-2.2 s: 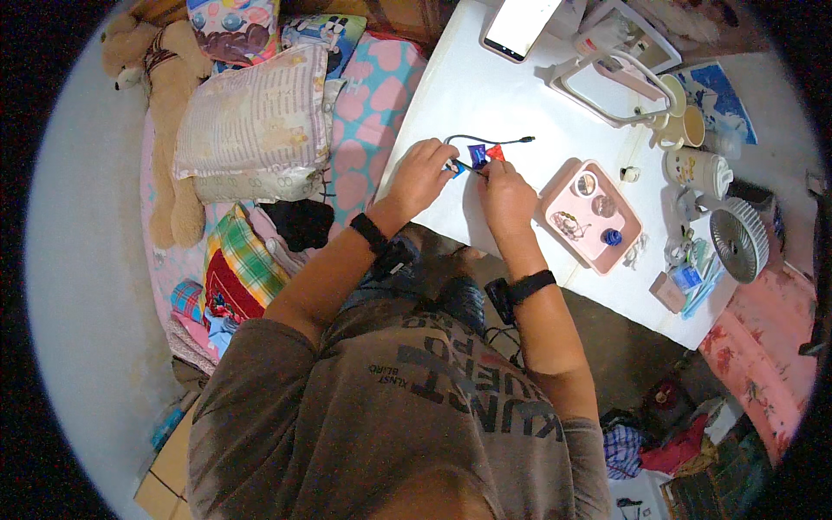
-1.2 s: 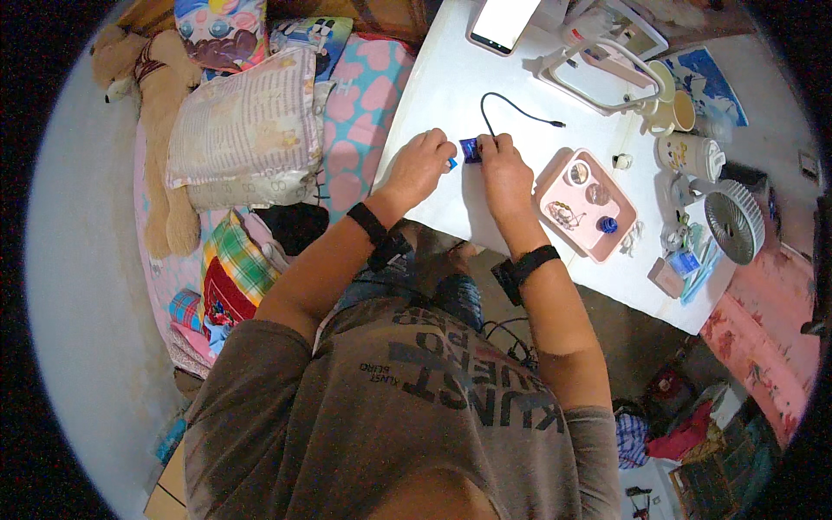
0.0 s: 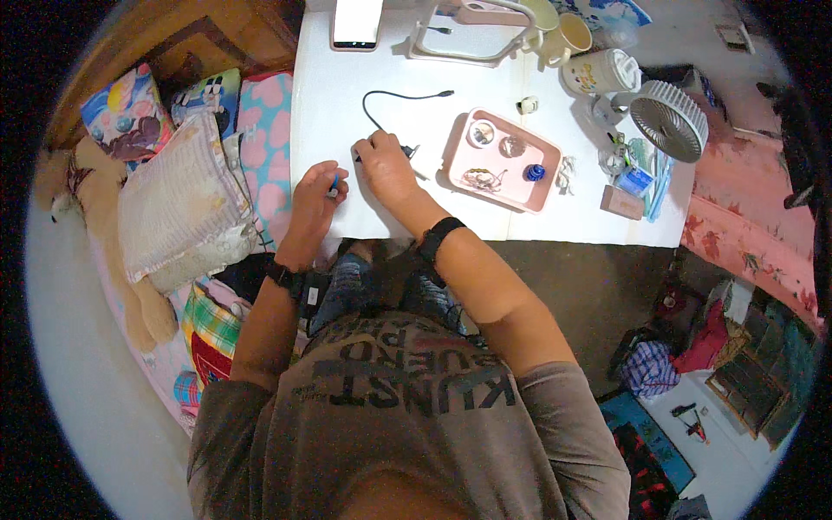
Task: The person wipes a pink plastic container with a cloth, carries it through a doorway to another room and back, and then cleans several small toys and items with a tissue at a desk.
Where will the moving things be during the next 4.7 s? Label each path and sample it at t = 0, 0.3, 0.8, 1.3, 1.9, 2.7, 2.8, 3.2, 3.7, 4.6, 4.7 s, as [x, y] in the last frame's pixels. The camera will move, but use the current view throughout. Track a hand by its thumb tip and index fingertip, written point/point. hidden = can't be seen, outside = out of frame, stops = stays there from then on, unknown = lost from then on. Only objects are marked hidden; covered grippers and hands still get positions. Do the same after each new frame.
dark blue candy packet: [359, 157] [359, 177] [505, 172] [514, 155] stops
small light blue candy: [335, 183] [367, 175] [429, 163] [497, 153] stops
small cream toy: [528, 104] [528, 104] [528, 104] [524, 113] [544, 166] stops
gray patterned scrunchie: [614, 159] [614, 159] [614, 159] [614, 159] [614, 159] [632, 162] [640, 175] [552, 184] [556, 177] stops
blue wet wipes pack: [634, 181] [634, 181] [634, 181] [634, 181] [634, 181] [634, 181] [634, 181] [634, 181] [628, 176] [602, 199] [585, 203]
left hand: [332, 174]/[336, 168] [356, 162]/[373, 161] [498, 159]/[498, 162] [471, 176]/[472, 171] [453, 180]/[453, 175] [443, 191]/[447, 184] [442, 188]/[445, 182] [446, 189]/[453, 181] [441, 191]/[449, 182] [456, 184]/[460, 179] [474, 192]/[473, 186]
right hand: [361, 161]/[360, 153] [364, 183]/[360, 166] [537, 170]/[536, 162] [516, 114]/[521, 104] [558, 177]/[562, 167] [638, 164]/[638, 159] [636, 176]/[638, 170] [551, 183]/[550, 167] [635, 178]/[639, 162] [620, 202]/[619, 192] [602, 205]/[600, 193]

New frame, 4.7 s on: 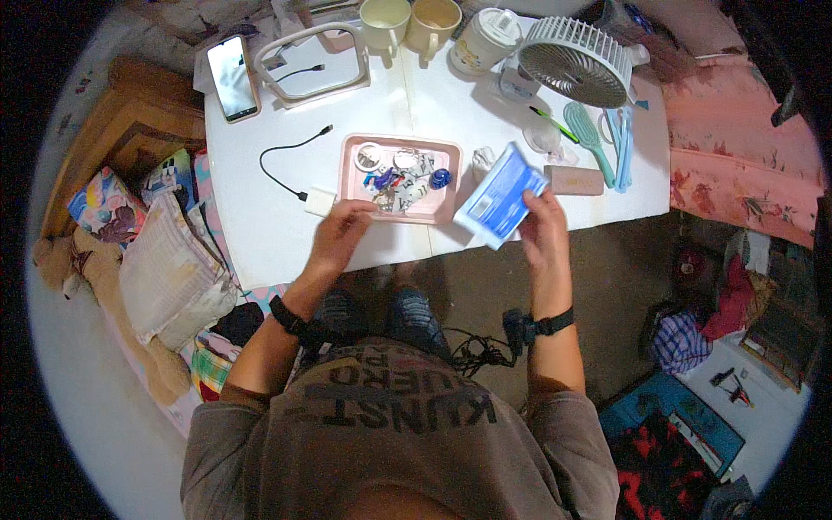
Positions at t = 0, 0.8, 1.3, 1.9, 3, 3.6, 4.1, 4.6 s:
white charger with black cable: [318, 201] [318, 201] [318, 201] [318, 201] [318, 201] [306, 191] stops
blue wet wipes pack: [501, 196] [375, 246] [339, 256] [368, 241] [371, 238] [353, 243] stops
crumpled white tissue: [484, 160] [486, 166] [427, 202] [424, 223] [426, 209] [420, 201] hidden hidden
left hand: [369, 218]/[371, 211] [366, 261]/[367, 244] [329, 265]/[333, 239] [360, 249]/[365, 240] [355, 239]/[348, 233] [319, 204]/[322, 179] [346, 247]/[347, 219] [346, 250]/[345, 219]
right hand: [525, 192]/[523, 179] [485, 182]/[486, 167] [425, 215]/[424, 203] [426, 238]/[427, 224] [428, 220]/[426, 208] [375, 214]/[369, 196] [378, 211]/[372, 196] [378, 210]/[368, 191]

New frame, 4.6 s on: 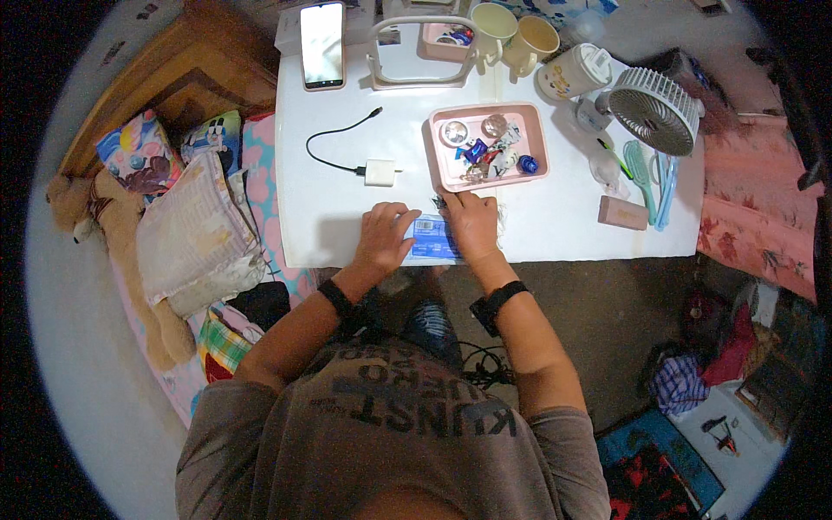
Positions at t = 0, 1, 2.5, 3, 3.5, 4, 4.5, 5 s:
blue wet wipes pack: [432, 239] [432, 239] [425, 243] [381, 258] [364, 244] [367, 247] [334, 251] [328, 240]
crumpled white tissue: hidden [502, 221] [430, 233] [428, 247] [391, 221] [421, 230] [369, 254] [404, 244]
left hand: [410, 245]/[418, 213] [420, 235]/[425, 207] [400, 222]/[413, 212] [364, 231]/[380, 223] [357, 260]/[375, 247] [360, 256]/[376, 245] [333, 244]/[343, 234] [340, 257]/[351, 250]
right hand: [448, 211]/[443, 190] [521, 213]/[534, 193] [436, 246]/[438, 229] [432, 251]/[440, 241] [411, 230]/[409, 216] [429, 235]/[433, 224] [380, 258]/[385, 245] [414, 249]/[417, 238]

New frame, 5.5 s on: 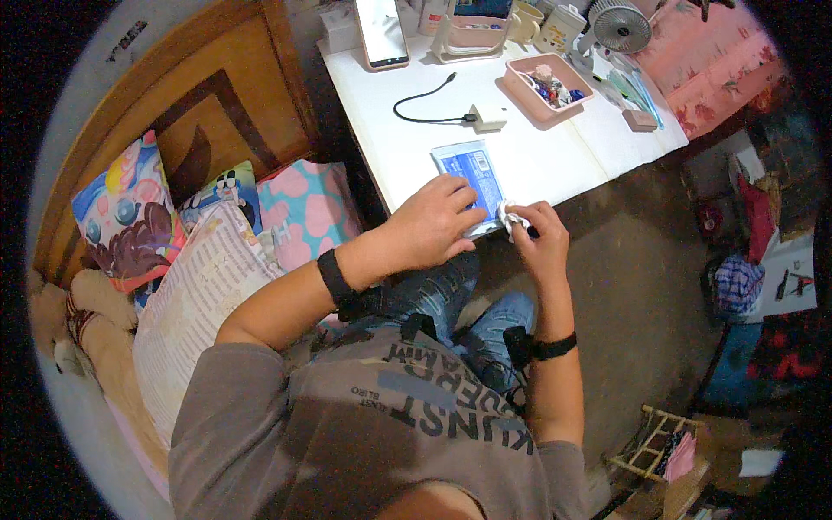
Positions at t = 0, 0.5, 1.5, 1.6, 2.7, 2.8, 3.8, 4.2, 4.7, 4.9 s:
blue wet wipes pack: [471, 183] [467, 180] [477, 184] [477, 184] [478, 182] [478, 184] [479, 183] [480, 181] [478, 188] [492, 169]
crumpled white tissue: [510, 217] [474, 161] [501, 210] [499, 211] [506, 211] [508, 215] [504, 215] [504, 214] [517, 217] [571, 210]
left hand: [469, 244]/[483, 216] [469, 249]/[481, 225] [469, 232]/[482, 216] [470, 232]/[482, 216] [475, 232]/[474, 223] [474, 232]/[473, 225] [472, 231]/[475, 222] [474, 231]/[475, 220] [471, 228]/[473, 218] [473, 170]/[471, 170]
right hand: [519, 224]/[516, 207] [492, 166]/[485, 156] [507, 223]/[504, 205] [507, 223]/[504, 205] [509, 222]/[507, 203] [509, 224]/[507, 205] [504, 223]/[505, 205] [503, 222]/[506, 204] [511, 222]/[517, 209] [570, 210]/[574, 204]

